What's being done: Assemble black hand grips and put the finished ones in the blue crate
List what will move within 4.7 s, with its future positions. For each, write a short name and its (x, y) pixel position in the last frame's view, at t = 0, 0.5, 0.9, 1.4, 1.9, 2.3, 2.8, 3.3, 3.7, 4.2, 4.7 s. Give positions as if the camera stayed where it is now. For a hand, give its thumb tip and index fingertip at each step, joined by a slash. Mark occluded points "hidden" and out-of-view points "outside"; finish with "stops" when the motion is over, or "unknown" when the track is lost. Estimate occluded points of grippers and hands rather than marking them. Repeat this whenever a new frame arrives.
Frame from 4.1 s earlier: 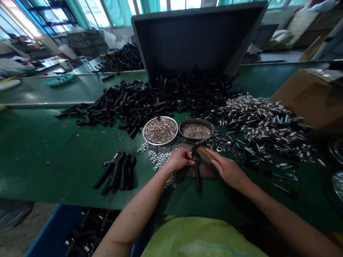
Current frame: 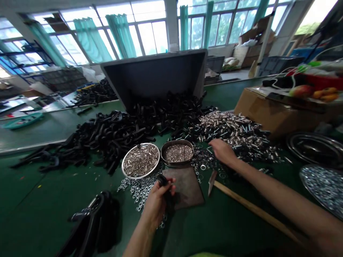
black slotted grip handle: (166, 188) (147, 189) (156, 183) (159, 184) (157, 206) (159, 210) (162, 211) (177, 215) (183, 215) (179, 205) (182, 201)
silver coil spring: hidden hidden (201, 170) (189, 192) (181, 199) (178, 198) (178, 195) (180, 194) (187, 193) (182, 187) (185, 188)
left hand: (173, 182)/(170, 178) (147, 189)/(150, 182) (150, 183)/(154, 182) (151, 183)/(155, 182) (174, 204)/(173, 198) (175, 207)/(176, 200) (175, 205)/(174, 201) (188, 204)/(183, 201) (198, 213)/(192, 210) (183, 191)/(188, 198) (188, 194)/(189, 202)
right hand: (216, 150)/(210, 148) (219, 146)/(219, 146) (202, 167)/(197, 167) (189, 194)/(185, 186) (179, 205)/(179, 196) (177, 200)/(177, 194) (177, 195)/(177, 192) (178, 199)/(176, 193) (187, 188)/(186, 186) (196, 176)/(195, 177) (187, 191)/(186, 194)

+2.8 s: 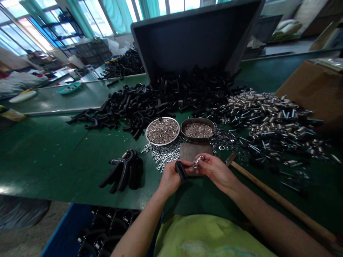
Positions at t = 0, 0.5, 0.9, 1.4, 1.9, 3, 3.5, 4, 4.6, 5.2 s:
black slotted grip handle: (181, 171) (194, 177) (200, 178) (196, 170) (200, 168) (190, 172) (188, 169) (186, 161) (192, 165) (191, 167)
silver coil spring: (198, 161) (201, 160) (206, 162) (201, 157) (204, 158) (186, 154) (184, 151) (184, 150) (197, 159) (198, 158)
left hand: (193, 169)/(192, 166) (206, 170)/(200, 169) (215, 179)/(208, 177) (203, 160)/(204, 168) (207, 162)/(206, 171) (187, 157)/(191, 161) (187, 157)/(188, 159) (187, 156)/(183, 156) (200, 175)/(193, 162) (198, 175)/(191, 160)
right hand: (197, 160)/(197, 160) (198, 163)/(197, 158) (206, 159)/(204, 157) (216, 151)/(215, 152) (206, 161)/(204, 163) (207, 165)/(198, 162) (196, 163)/(193, 156) (196, 157)/(194, 157) (170, 133)/(167, 135) (178, 139)/(177, 140)

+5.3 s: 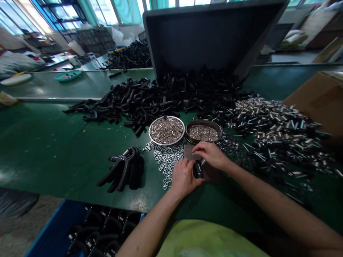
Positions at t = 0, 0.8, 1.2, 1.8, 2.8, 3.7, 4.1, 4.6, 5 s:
wooden-handled hammer: (273, 198) (273, 198) (273, 198) (273, 198) (273, 198) (245, 175) (246, 173) (262, 189) (266, 190)
black slotted grip handle: (196, 171) (198, 172) (198, 171) (191, 162) (193, 165) (196, 169) (197, 169) (192, 164) (207, 175)
silver coil spring: (203, 163) (205, 162) (205, 162) (204, 159) (204, 155) (206, 162) (206, 162) (202, 155) (215, 155)
adjusting screw with black knob: (199, 171) (201, 172) (201, 172) (197, 160) (200, 165) (201, 170) (201, 170) (198, 163) hidden
left hand: (203, 180)/(196, 165) (203, 181)/(201, 162) (204, 181)/(200, 162) (200, 165)/(193, 156) (206, 174)/(201, 158) (204, 181)/(198, 165) (204, 181)/(198, 164) (206, 171)/(193, 160) (206, 185)/(204, 166)
right hand: (195, 152)/(192, 154) (203, 137)/(200, 137) (196, 136)/(195, 136) (212, 135)/(211, 135) (204, 161)/(201, 161) (246, 174)/(236, 166) (235, 174)/(225, 164) (246, 180)/(244, 170) (212, 166)/(206, 162)

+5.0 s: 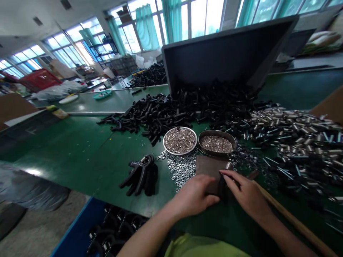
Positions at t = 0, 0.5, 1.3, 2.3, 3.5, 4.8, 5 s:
black slotted grip handle: (221, 188) (227, 199) (222, 198) (221, 195) (215, 191) stops
black curved grip handle: hidden hidden (200, 179) (203, 183) (200, 187) stops
silver coil spring: (228, 167) (228, 177) (217, 167) (214, 177) hidden (206, 171) (206, 171)
adjusting screw with black knob: hidden hidden (222, 181) hidden hidden (213, 178) (213, 178)
right hand: (225, 178)/(219, 174) (223, 180)/(222, 182) (227, 177)/(220, 177) (213, 180)/(210, 182) (182, 148)/(184, 149) (207, 163)/(203, 162) (208, 162)/(203, 162)

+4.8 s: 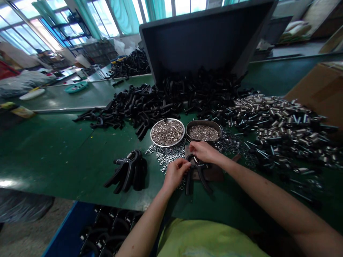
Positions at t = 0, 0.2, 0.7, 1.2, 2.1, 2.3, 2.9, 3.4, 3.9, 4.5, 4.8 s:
wooden-handled hammer: (237, 159) (237, 159) (237, 159) (256, 179) (217, 168) (225, 182) (237, 166) (235, 166) (235, 166) hidden hidden
black slotted grip handle: (203, 177) (203, 177) (204, 177) (204, 179) (202, 178) (202, 179) (186, 166) (191, 165) (191, 168) stops
black curved grip handle: (189, 176) (189, 176) (190, 175) (190, 168) (190, 171) (189, 170) (196, 172) (204, 173) stops
adjusting screw with black knob: (202, 166) (202, 166) (203, 166) (205, 166) (202, 166) (199, 164) (189, 156) (190, 159) stops
left hand: (190, 163)/(189, 167) (191, 163)/(190, 167) (193, 164)/(194, 166) (196, 169)/(196, 167) (191, 173)/(194, 164) (191, 174)/(190, 163) (198, 170)/(197, 165) (201, 172)/(201, 164) (198, 133)/(199, 133) (200, 132)/(198, 133) (193, 140)/(191, 141)
right hand: (195, 152)/(191, 152) (195, 151)/(191, 152) (206, 160)/(204, 157) (253, 180)/(250, 174) (215, 168)/(205, 158) (220, 178)/(209, 167) (234, 158)/(230, 154) (204, 134)/(205, 134) (212, 130)/(208, 130) (202, 151)/(201, 152) (202, 151)/(200, 153)

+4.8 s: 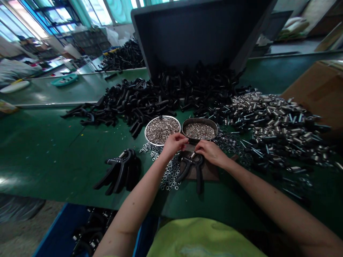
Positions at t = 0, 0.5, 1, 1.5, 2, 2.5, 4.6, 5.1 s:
wooden-handled hammer: hidden hidden hidden hidden (247, 178) (232, 161) (238, 174) (226, 177)
black slotted grip handle: (186, 168) (186, 170) (189, 169) (187, 170) (188, 165) (188, 164) (110, 160) (106, 171)
black curved grip handle: (199, 173) (199, 173) (199, 174) (199, 174) (199, 173) (199, 173) (123, 166) (120, 171)
silver coil spring: (193, 155) (193, 155) (194, 155) (194, 156) (193, 156) (194, 155) (118, 147) (116, 153)
adjusting screw with black knob: (185, 159) hidden hidden hidden hidden (185, 159) (108, 156) (107, 160)
left hand: (189, 140)/(187, 140) (192, 157)/(188, 157) (196, 164)/(193, 163) (196, 163)/(192, 162) (193, 168)/(195, 160) (187, 172)/(194, 161) (116, 163)/(113, 165) (98, 165)/(112, 178)
right hand: (198, 151)/(196, 152) (197, 150)/(196, 152) (196, 151)/(196, 152) (196, 152)/(195, 152) (234, 176)/(235, 170) (230, 167)/(223, 153) (228, 176)/(223, 169) (120, 157)/(125, 159)

